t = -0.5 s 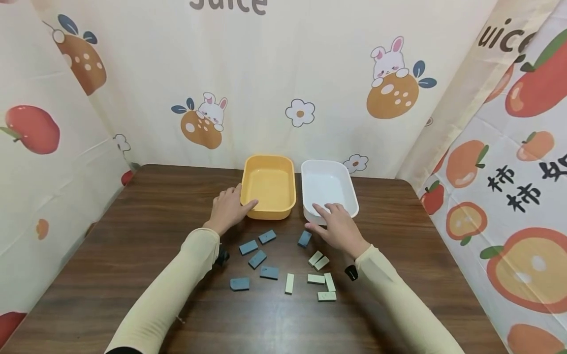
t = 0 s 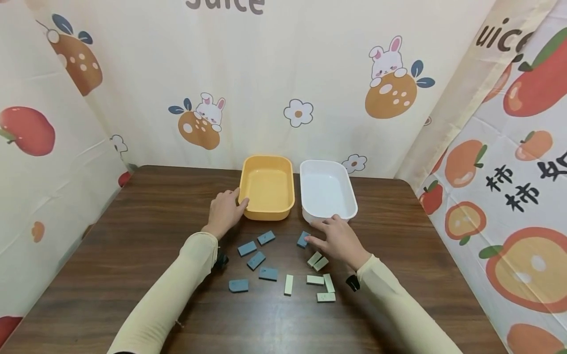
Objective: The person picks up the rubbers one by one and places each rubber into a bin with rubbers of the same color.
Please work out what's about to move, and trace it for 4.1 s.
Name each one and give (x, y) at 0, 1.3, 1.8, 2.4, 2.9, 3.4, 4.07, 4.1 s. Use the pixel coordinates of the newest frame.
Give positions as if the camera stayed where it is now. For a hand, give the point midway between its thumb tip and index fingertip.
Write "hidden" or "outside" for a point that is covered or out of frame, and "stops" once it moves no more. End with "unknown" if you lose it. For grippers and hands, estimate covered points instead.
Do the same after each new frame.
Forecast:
pale green rubber: (315, 259) (313, 258) (314, 247) (319, 229) (326, 213) (322, 205) hidden hidden
right hand: (308, 233) (309, 266) (310, 254) (316, 235) (323, 217) (318, 209) (315, 213) (315, 213)

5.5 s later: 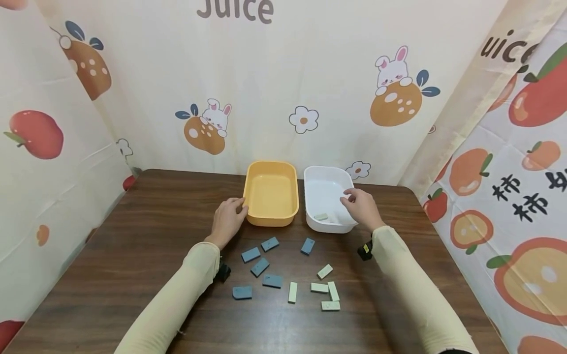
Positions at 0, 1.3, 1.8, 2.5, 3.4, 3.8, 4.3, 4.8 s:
left hand: (245, 203) (246, 203) (246, 203) (266, 200) (307, 226) (313, 240) (315, 247) (313, 252)
right hand: (344, 196) (362, 213) stops

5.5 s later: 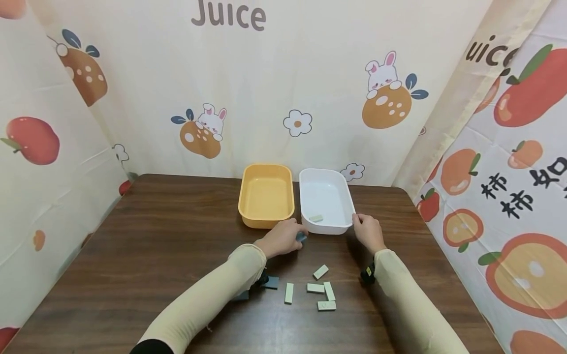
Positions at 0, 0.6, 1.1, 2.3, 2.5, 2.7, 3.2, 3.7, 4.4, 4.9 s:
blue rubber: (301, 237) (290, 222) (282, 213) (265, 206) (266, 206) (266, 212) hidden hidden (257, 212) (257, 212)
left hand: (305, 241) (294, 225) (287, 215) (266, 208) (266, 209) (266, 213) (261, 213) (261, 203) (250, 199) (240, 199)

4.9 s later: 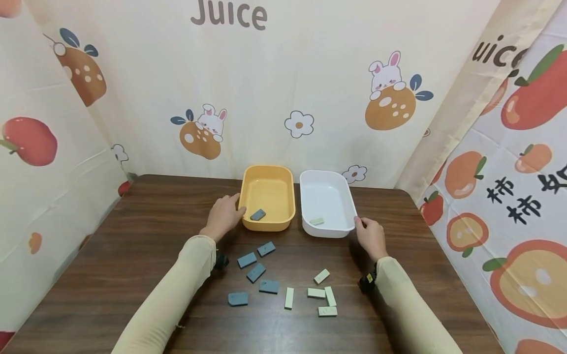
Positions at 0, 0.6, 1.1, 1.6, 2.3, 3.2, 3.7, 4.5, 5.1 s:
right hand: (358, 220) (362, 222) (358, 224) (343, 231) (325, 254) (315, 276) (314, 281) stops

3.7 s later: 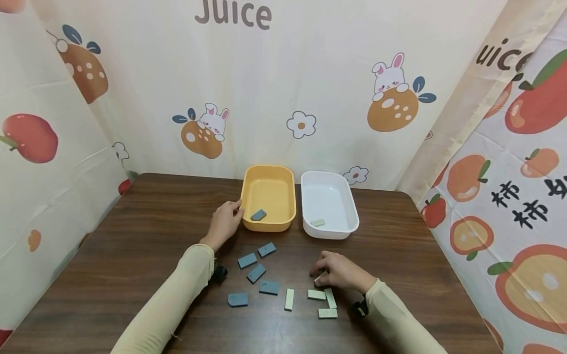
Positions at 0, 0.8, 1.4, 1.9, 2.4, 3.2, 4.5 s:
pale green rubber: (321, 278) (320, 278) (321, 276) (321, 274) (321, 265) (324, 249) (328, 229)
right hand: (314, 283) (315, 288) (316, 285) (317, 280) (315, 271) (317, 255) (322, 232)

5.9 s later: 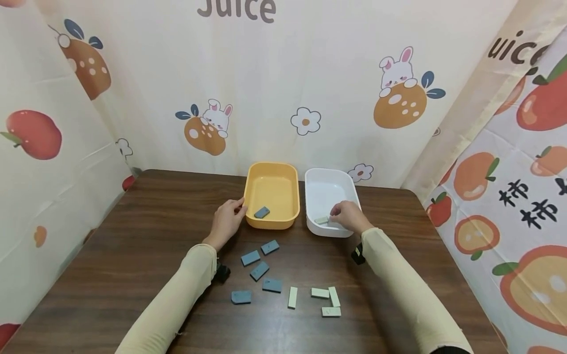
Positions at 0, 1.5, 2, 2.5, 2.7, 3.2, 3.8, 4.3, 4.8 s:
left hand: (245, 203) (245, 203) (245, 202) (245, 203) (245, 203) (245, 203) (245, 203) (249, 206) (267, 218)
right hand: (331, 220) (339, 212) (353, 208) (362, 209) (363, 210) (363, 218) stops

